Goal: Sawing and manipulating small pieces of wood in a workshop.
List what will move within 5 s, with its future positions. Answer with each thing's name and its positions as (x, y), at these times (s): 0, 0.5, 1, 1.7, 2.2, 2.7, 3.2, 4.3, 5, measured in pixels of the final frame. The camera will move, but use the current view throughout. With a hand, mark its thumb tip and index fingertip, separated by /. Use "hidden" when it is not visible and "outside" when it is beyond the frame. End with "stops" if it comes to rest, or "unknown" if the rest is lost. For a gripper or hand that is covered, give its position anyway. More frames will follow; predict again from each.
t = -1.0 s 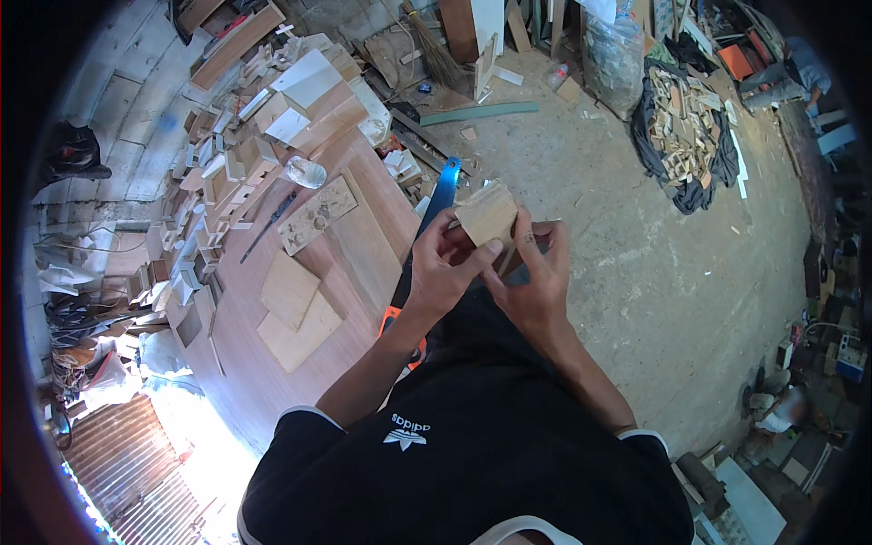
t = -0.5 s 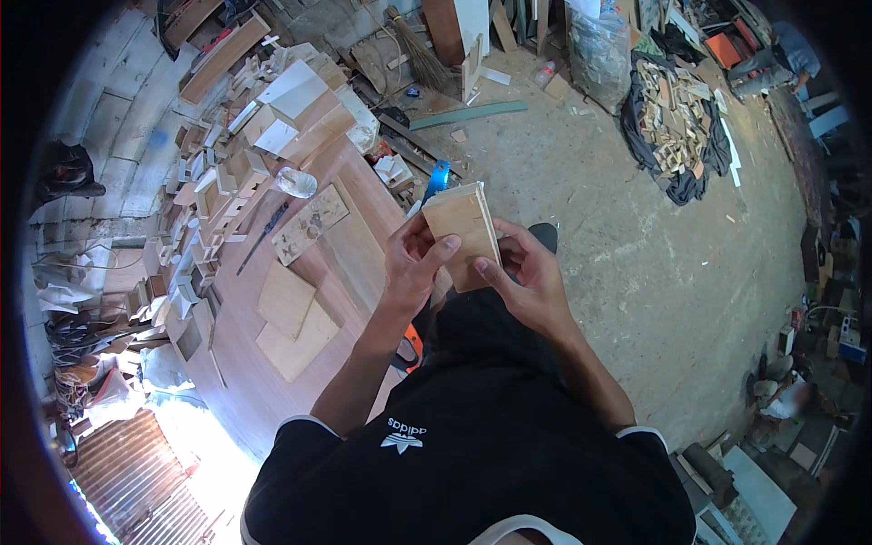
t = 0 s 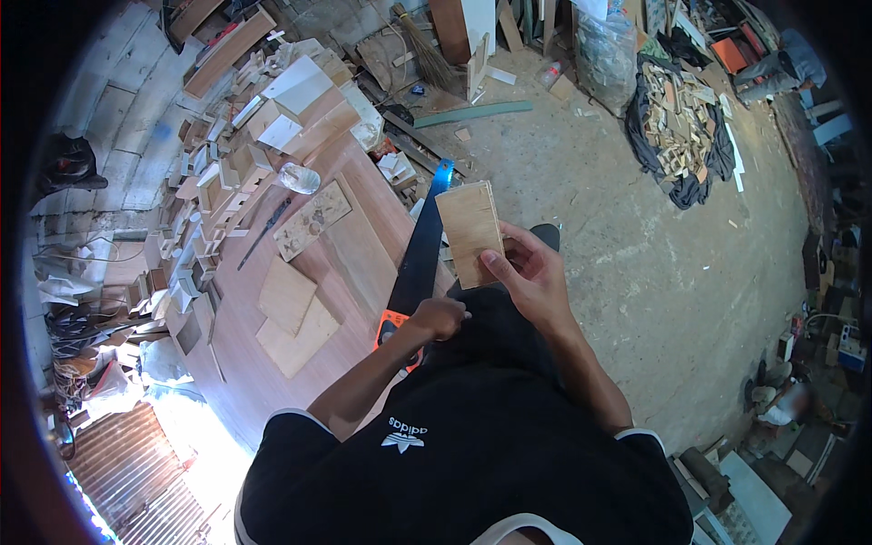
small stack of plywood pieces: (471, 233) (479, 231) (479, 246) (474, 236) (480, 241) (480, 239) (461, 229) (438, 228) (366, 243)
left hand: (460, 317)/(459, 312) (437, 194)/(451, 189) (471, 232)/(471, 195) (492, 257)/(457, 162) (486, 284)/(480, 173) (484, 288)/(471, 175) (450, 228)/(440, 191) (427, 226)/(425, 203) (354, 239)/(352, 221)
right hand: (485, 255)/(491, 223) (490, 253)/(497, 222) (484, 269)/(501, 235) (482, 249)/(485, 234) (479, 254)/(482, 240) (478, 255)/(482, 237) (473, 259)/(482, 224) (469, 245)/(472, 222) (400, 365)/(404, 360)

